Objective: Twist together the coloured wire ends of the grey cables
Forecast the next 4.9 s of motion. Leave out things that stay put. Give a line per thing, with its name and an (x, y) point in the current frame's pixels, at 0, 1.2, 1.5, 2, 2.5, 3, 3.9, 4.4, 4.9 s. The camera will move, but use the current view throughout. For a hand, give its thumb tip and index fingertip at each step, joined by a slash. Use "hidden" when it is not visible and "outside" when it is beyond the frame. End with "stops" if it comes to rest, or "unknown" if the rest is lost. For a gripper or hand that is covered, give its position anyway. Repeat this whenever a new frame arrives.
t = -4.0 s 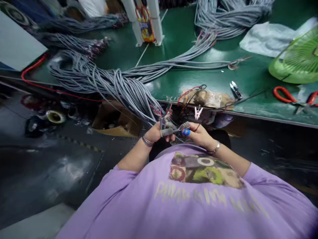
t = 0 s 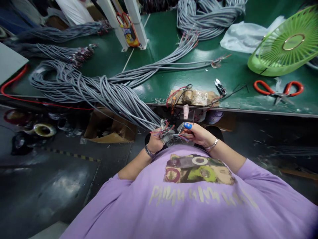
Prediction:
left hand: (174, 139)/(173, 134) (159, 129)/(165, 122) (172, 137)/(172, 134) (174, 142)/(173, 136) (161, 132)/(162, 133) (165, 140)/(166, 141) (173, 141)/(175, 138) (173, 124)/(174, 122) (179, 119)/(177, 122)
right hand: (184, 125)/(183, 132) (173, 133)/(177, 128) (173, 132)/(175, 128) (177, 135)/(181, 132) (184, 128)/(184, 124) (172, 138)/(175, 142) (178, 127)/(186, 133) (193, 105)/(190, 119) (190, 99)/(184, 111)

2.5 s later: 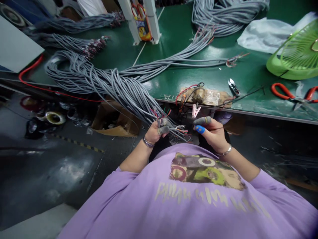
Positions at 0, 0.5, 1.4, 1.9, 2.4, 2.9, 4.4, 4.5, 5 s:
left hand: (169, 128)/(169, 130) (174, 137)/(173, 138) (181, 139)/(182, 135) (182, 121)/(183, 119) (189, 117)/(186, 120) (191, 119)/(184, 123) (188, 121)/(186, 121) (189, 121)/(186, 121) (188, 126)/(184, 127)
right hand: (194, 127)/(193, 122) (181, 135)/(182, 139) (186, 125)/(193, 132) (204, 104)/(199, 118) (201, 97)/(193, 110) (201, 97)/(194, 108) (200, 99)/(192, 110) (199, 98)/(192, 109) (204, 101)/(191, 112)

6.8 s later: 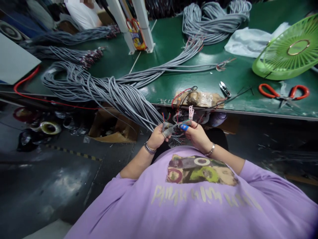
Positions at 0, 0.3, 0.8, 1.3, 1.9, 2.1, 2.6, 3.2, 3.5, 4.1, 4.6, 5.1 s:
left hand: (175, 128)/(171, 130) (172, 123)/(169, 128) (172, 126)/(171, 132) (175, 125)/(173, 124) (158, 130)/(159, 134) (160, 134)/(161, 137) (172, 147)/(172, 144) (177, 134)/(176, 131) (189, 126)/(186, 126) (189, 122)/(187, 124) (191, 123)/(184, 126) (189, 127)/(185, 129)
right hand: (180, 125)/(181, 127) (181, 136)/(175, 134) (186, 128)/(187, 125) (179, 134)/(183, 139) (170, 133)/(167, 118) (164, 136)/(163, 133) (172, 124)/(179, 127) (189, 131)/(188, 129) (194, 110)/(193, 119) (189, 104)/(188, 112) (189, 102)/(189, 113) (198, 104)/(191, 117)

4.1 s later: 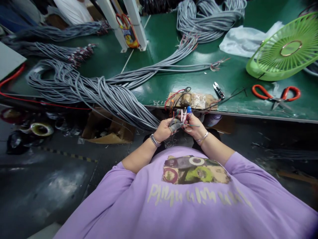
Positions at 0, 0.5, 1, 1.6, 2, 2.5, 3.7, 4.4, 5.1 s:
left hand: (182, 125)/(180, 126) (183, 127)/(177, 129) (182, 130)/(178, 132) (174, 143)/(173, 142) (177, 133)/(174, 132) (182, 128)/(179, 128) (171, 135)/(172, 138) (175, 133)/(175, 130) (182, 130)/(180, 127)
right hand: (182, 106)/(181, 114) (183, 104)/(182, 115) (192, 106)/(185, 119) (189, 113)/(187, 124) (185, 107)/(184, 118) (185, 105)/(182, 115) (174, 135)/(175, 134) (189, 110)/(185, 121) (187, 102)/(183, 116)

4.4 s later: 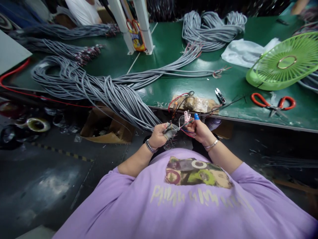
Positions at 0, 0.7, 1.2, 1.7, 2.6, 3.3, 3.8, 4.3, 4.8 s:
left hand: (179, 133)/(178, 131) (185, 131)/(183, 129) (180, 139)/(178, 139) (175, 153)/(175, 148) (166, 133)/(170, 129) (184, 141)/(183, 123) (171, 131)/(168, 135) (164, 135)/(163, 138) (174, 149)/(174, 147)
right hand: (192, 113)/(188, 123) (191, 105)/(186, 118) (194, 111)/(187, 122) (192, 115)/(189, 125) (190, 123)/(190, 126) (183, 133)/(184, 130) (184, 127)/(184, 123) (176, 136)/(171, 135) (192, 132)/(189, 131)

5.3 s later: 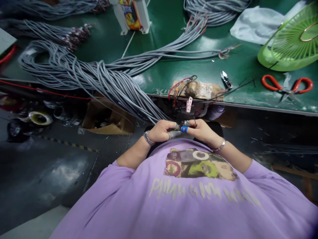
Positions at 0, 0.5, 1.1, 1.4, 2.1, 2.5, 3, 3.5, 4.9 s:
long bundle of grey cables: (101, 76) (100, 75) (101, 76) (101, 76) (101, 75) (102, 75) (100, 76) (100, 76) (86, 72)
left hand: (181, 135)/(178, 134) (177, 134)/(176, 132) (175, 129)/(175, 129) (181, 118)/(179, 118) (188, 118)/(183, 118) (183, 128)/(181, 128) (182, 123)/(180, 122) (188, 119)/(183, 118) (168, 104)/(170, 100)
right hand: (179, 130)/(186, 133) (195, 117)/(194, 126) (194, 108)/(199, 115) (190, 101)/(189, 111) (192, 92)/(186, 105) (197, 97)/(187, 110) (196, 95)/(187, 108) (191, 94)/(187, 106) (219, 85)/(219, 83)

